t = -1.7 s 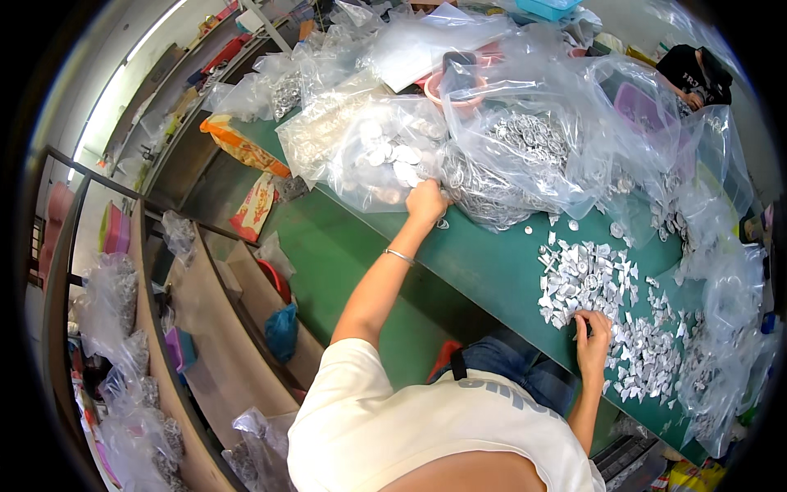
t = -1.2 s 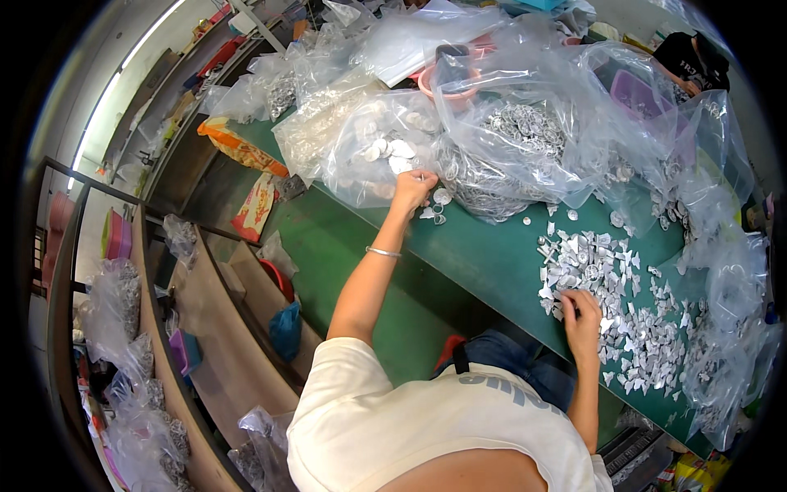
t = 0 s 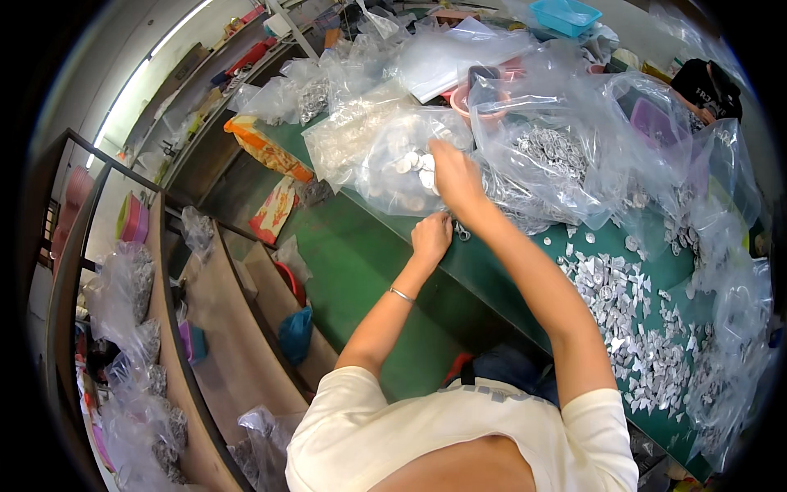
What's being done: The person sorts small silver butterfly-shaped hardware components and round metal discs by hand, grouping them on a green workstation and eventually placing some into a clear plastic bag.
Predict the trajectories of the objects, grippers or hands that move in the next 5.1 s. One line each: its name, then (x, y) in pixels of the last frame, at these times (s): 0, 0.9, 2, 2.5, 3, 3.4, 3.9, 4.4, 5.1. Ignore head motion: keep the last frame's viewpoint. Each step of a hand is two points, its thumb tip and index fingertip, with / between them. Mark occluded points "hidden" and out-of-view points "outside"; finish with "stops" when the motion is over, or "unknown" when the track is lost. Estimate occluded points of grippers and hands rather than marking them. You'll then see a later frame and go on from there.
handful of small silver metal pieces: hidden (570, 338) (592, 357) (603, 310) (604, 330) (729, 197) (672, 201) (679, 232) (612, 101)
left hand: (449, 222)/(445, 222) (583, 314)/(586, 328) (603, 338)/(608, 339) (613, 292)/(617, 291) (612, 299)/(623, 319) (733, 177)/(740, 187) (681, 191)/(682, 194) (688, 221)/(689, 225) (609, 83)/(612, 86)
right hand: (442, 173)/(435, 157) (598, 334)/(598, 327) (622, 353)/(626, 345) (626, 360)/(629, 354) (653, 359)/(663, 348) (644, 363)/(646, 357) stops

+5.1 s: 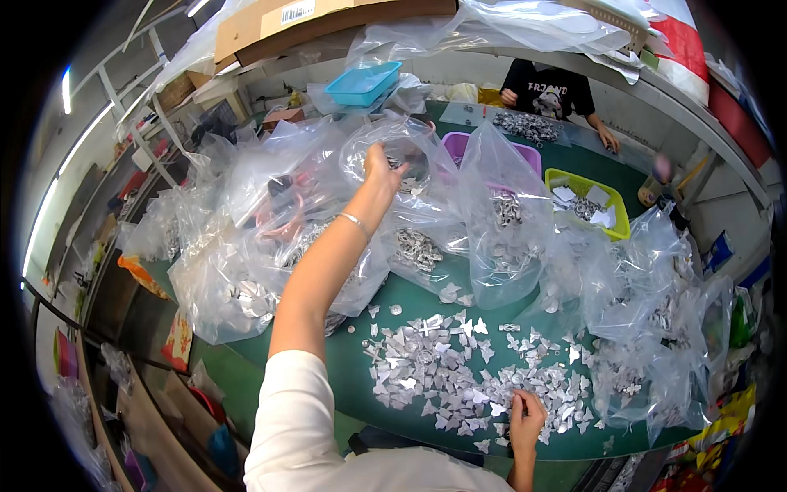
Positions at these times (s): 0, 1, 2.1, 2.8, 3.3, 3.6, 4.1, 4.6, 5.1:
left hand: (385, 145)/(394, 146) (445, 396)/(456, 391) (453, 385)/(461, 368) (455, 402)/(465, 384) (445, 391)/(453, 383) (452, 385)/(457, 381) (506, 393)/(515, 386) (504, 384)/(509, 374) (536, 379)/(538, 369)
right hand: (519, 397)/(517, 393) (529, 406)/(532, 393) (515, 392)/(521, 388) (584, 397)/(597, 383) (523, 402)/(530, 394) (565, 404)/(566, 397) (551, 409)/(558, 395) (559, 398)/(563, 393) (568, 396)/(570, 392)

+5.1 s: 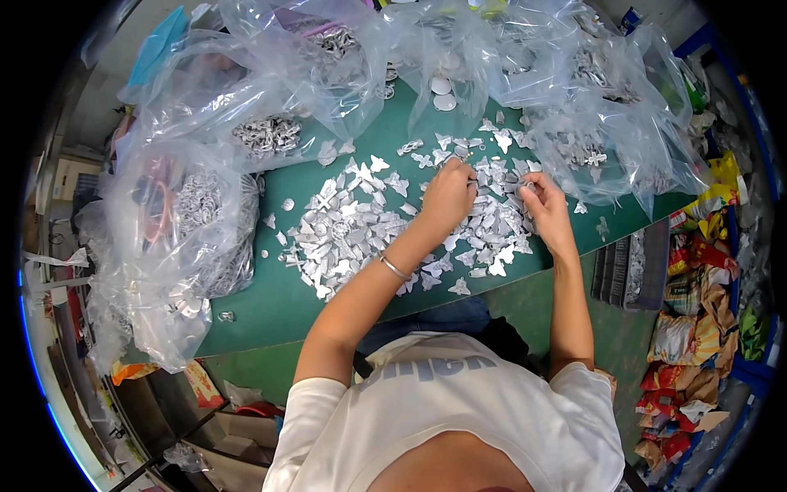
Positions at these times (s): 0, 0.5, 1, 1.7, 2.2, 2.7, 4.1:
handful of small silver metal pieces: hidden hidden (449, 183) hidden hidden hidden (384, 280)
left hand: (475, 189)/(470, 177) (478, 181)/(473, 170) (455, 163)/(464, 165) (479, 179)/(478, 174) (483, 181)/(481, 167) (480, 168)/(474, 144) (371, 264)/(387, 249)
right hand: (521, 191)/(521, 185) (504, 184)/(516, 174) (519, 167)/(521, 173) (500, 188)/(506, 179) (504, 182)/(509, 176) (522, 163)/(513, 162) (399, 233)/(400, 228)

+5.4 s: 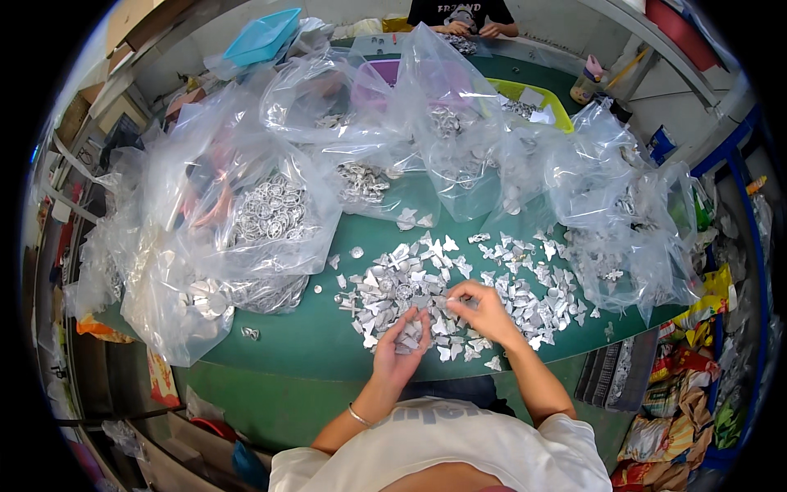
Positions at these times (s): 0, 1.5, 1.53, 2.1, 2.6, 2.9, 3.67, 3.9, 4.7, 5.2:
handful of small silver metal pieces: (409, 336) (410, 332) (410, 333) (407, 330) (398, 342) (400, 341) (407, 343) (408, 329) (431, 318) (448, 309)
left hand: (402, 319)/(413, 307) (405, 309)/(417, 302) (405, 309)/(418, 304) (407, 310)/(413, 296) (389, 316)/(399, 324) (395, 318)/(407, 322) (403, 325)/(416, 311) (398, 306)/(411, 297) (441, 313)/(448, 298) (440, 299)/(449, 286)
right hand: (448, 310)/(455, 305) (434, 307)/(435, 307) (433, 309)/(432, 308) (425, 279)/(425, 275) (438, 289)/(438, 276) (429, 303)/(432, 290) (420, 268)/(423, 258) (418, 318)/(416, 304) (453, 299)/(435, 296) (456, 288)/(439, 284)

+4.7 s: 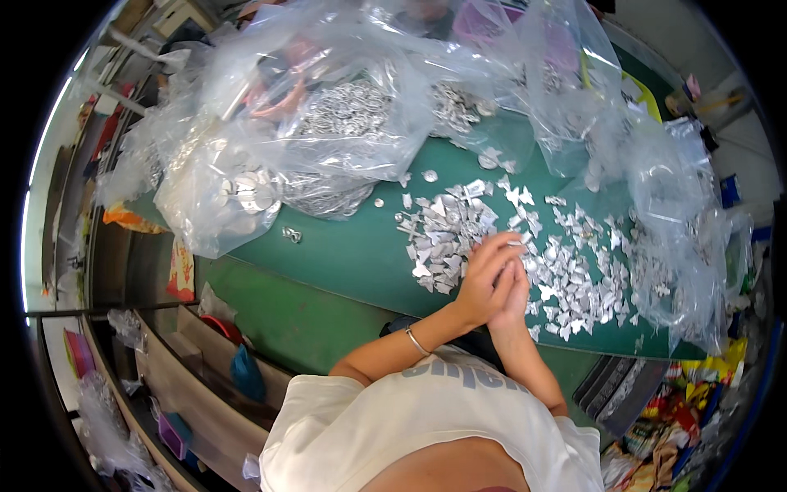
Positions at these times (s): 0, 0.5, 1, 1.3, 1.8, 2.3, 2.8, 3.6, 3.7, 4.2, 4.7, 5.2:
clear plastic bag: hidden hidden hidden (220, 69) (256, 50) (249, 59) (243, 74) (369, 223) (358, 226) (342, 236) (363, 271) (347, 322)
handful of small silver metal pieces: (489, 265) (510, 261) (510, 261) (490, 257) (517, 252) (517, 261) (517, 273) (462, 311) (462, 309) (470, 316) (488, 332) (480, 339)
left hand: (504, 263)/(516, 249) (509, 247)/(524, 236) (385, 216)/(389, 200) (202, 136)/(202, 130) (237, 95)/(230, 91) (215, 95)/(214, 94) (228, 152)/(223, 153) (446, 317)/(439, 290) (441, 299)/(433, 277) (418, 287)/(418, 280) (447, 310)/(426, 310) (418, 349)/(395, 362)
right hand: (512, 254)/(495, 246) (521, 243)/(505, 233) (522, 234)/(515, 240) (502, 229)/(490, 240) (534, 236)/(516, 242) (583, 252)/(565, 237) (526, 236)/(516, 256) (449, 285)/(433, 272) (448, 281)/(433, 273) (460, 290)/(442, 288) (478, 303)/(460, 295) (458, 351)/(455, 353)

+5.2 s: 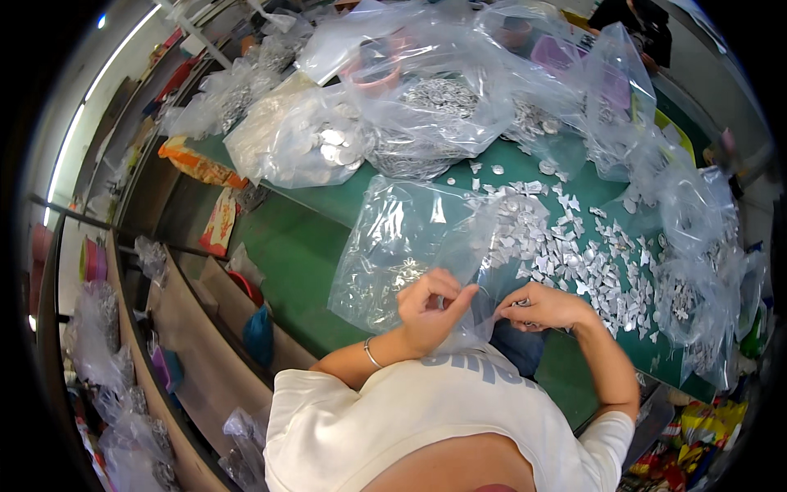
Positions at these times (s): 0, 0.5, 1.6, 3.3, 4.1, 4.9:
clear plastic bag: (418, 256) (364, 267) (310, 282) (296, 248) (288, 119) (295, 105)
left hand: (479, 291)/(456, 297) (420, 309)/(392, 322) (289, 312)/(296, 297) (296, 240)/(291, 224) (271, 116)/(274, 120) (417, 174)/(399, 137)
right hand: (503, 316)/(498, 322) (419, 250)/(414, 258) (348, 216)/(340, 225) (342, 163)/(345, 182) (362, 372)/(287, 340) (508, 393)/(480, 341)

